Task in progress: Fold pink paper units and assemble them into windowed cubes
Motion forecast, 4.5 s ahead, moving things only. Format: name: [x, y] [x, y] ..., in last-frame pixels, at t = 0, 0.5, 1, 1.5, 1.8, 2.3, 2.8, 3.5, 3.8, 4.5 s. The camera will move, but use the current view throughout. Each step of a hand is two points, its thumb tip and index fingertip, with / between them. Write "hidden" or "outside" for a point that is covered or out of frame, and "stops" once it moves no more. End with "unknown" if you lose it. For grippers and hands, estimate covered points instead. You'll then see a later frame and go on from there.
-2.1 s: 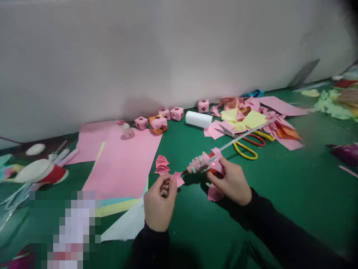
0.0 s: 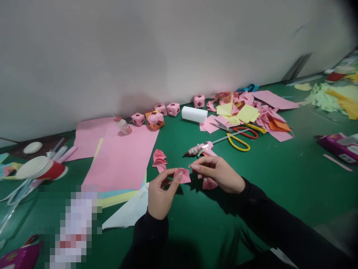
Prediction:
folded pink paper unit: [183, 176] [188, 178] [188, 178] [188, 176] [189, 177] [190, 179] [192, 183] [187, 183] [182, 180] [189, 184]
left hand: [182, 174]/[182, 172] [184, 175]/[186, 173] [184, 175]/[186, 172] [184, 178]/[187, 172] [187, 181]/[189, 173] [184, 179]/[189, 176] [186, 179]/[190, 178] [181, 176]/[184, 175] [175, 171]/[178, 171] [185, 177]/[187, 178]
right hand: [192, 168]/[191, 170] [189, 174]/[190, 178] [186, 179]/[187, 177] [190, 176]/[189, 179] [194, 176]/[194, 181] [195, 179]/[197, 185] [194, 182]/[199, 189] [186, 187]/[191, 187] [188, 179]/[191, 189] [190, 181]/[197, 191]

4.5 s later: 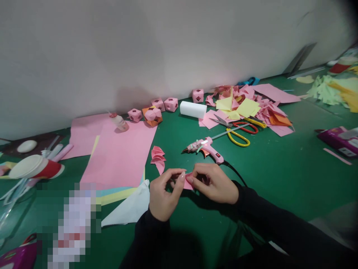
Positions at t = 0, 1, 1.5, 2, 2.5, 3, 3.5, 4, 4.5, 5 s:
folded pink paper unit: [187, 182] [159, 169] [162, 165] [162, 163] stops
folded pink paper unit: hidden hidden [208, 176] [208, 176] [204, 176] [197, 169] [189, 171] [188, 173] stops
left hand: [183, 174]/[186, 174] [154, 164]/[154, 162] [155, 164]/[155, 161] [153, 165]/[157, 160] [162, 166]/[167, 162] [176, 173]/[178, 163] [187, 173]/[184, 169] [184, 171]/[182, 169] [181, 173]/[183, 172] [181, 173]/[183, 173]
right hand: [189, 178]/[196, 188] [189, 172]/[194, 181] [191, 170]/[195, 178] [206, 192]/[196, 170] [200, 186]/[196, 171] [194, 171]/[189, 164] [191, 165]/[186, 164] [189, 165]/[185, 171] [186, 173]/[188, 173] [188, 171]/[192, 178]

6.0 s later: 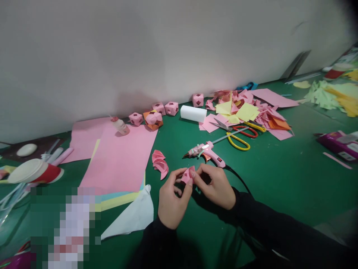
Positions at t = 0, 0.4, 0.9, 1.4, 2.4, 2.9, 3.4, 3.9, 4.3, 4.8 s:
folded pink paper unit: [188, 176] [185, 179] [185, 177] [185, 177] [190, 181] [191, 183] [185, 180] [185, 180] [170, 173] [163, 171]
left hand: [189, 179]/[187, 172] [182, 179]/[182, 170] [183, 179]/[182, 170] [181, 177]/[179, 170] [186, 179]/[187, 179] [188, 179]/[189, 181] [182, 179]/[183, 176] [183, 179]/[183, 179] [168, 174]/[166, 171] [161, 171]/[158, 169]
right hand: [192, 172]/[197, 183] [188, 178]/[192, 186] [187, 178]/[190, 187] [185, 180]/[188, 188] [193, 173]/[190, 177] [191, 176]/[190, 181] [190, 177]/[192, 183] [189, 176]/[190, 182] [201, 160]/[215, 155] [205, 155]/[211, 152]

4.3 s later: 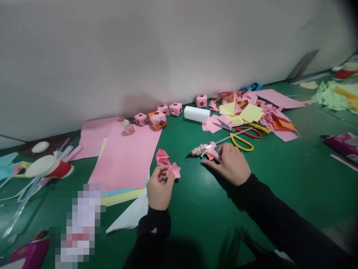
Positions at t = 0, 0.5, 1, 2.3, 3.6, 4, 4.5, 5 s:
folded pink paper unit: [174, 171] [167, 169] [170, 170] [181, 174] [183, 175] [179, 173] [173, 170] [170, 170]
left hand: [172, 172]/[170, 169] [165, 169]/[162, 168] [168, 171]/[165, 168] [181, 175]/[177, 172] [183, 175]/[180, 173] [178, 174]/[175, 171] [171, 170]/[168, 169] [169, 170]/[165, 168]
right hand: [204, 160]/[218, 155] [208, 155]/[214, 152] [204, 163]/[209, 161] [187, 176]/[190, 180] [190, 171]/[192, 173] [209, 150]/[212, 154] [206, 158]/[215, 155] [198, 165]/[213, 162]

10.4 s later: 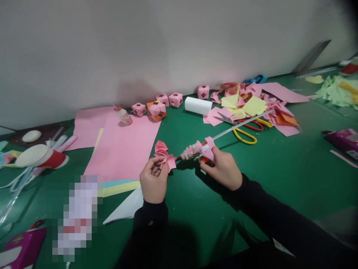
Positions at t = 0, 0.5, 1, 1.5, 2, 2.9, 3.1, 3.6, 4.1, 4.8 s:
pink hot glue gun: [202, 149] [205, 142] stops
folded pink paper unit: [169, 163] [170, 164] [182, 169] [186, 172] [186, 174] [188, 174] [190, 175] [191, 176] stops
left hand: [167, 162]/[165, 160] [168, 162]/[166, 161] [181, 165]/[181, 163] [186, 168]/[186, 167] [187, 171]/[188, 168] [185, 173]/[190, 170] [186, 174]/[191, 171] [185, 175]/[192, 172] stops
right hand: [201, 159]/[207, 159] [202, 151]/[210, 148] [197, 158]/[196, 159] [192, 170]/[190, 169] [191, 175]/[191, 171] [190, 172]/[193, 176] [193, 174]/[198, 178] [194, 174]/[201, 180] stops

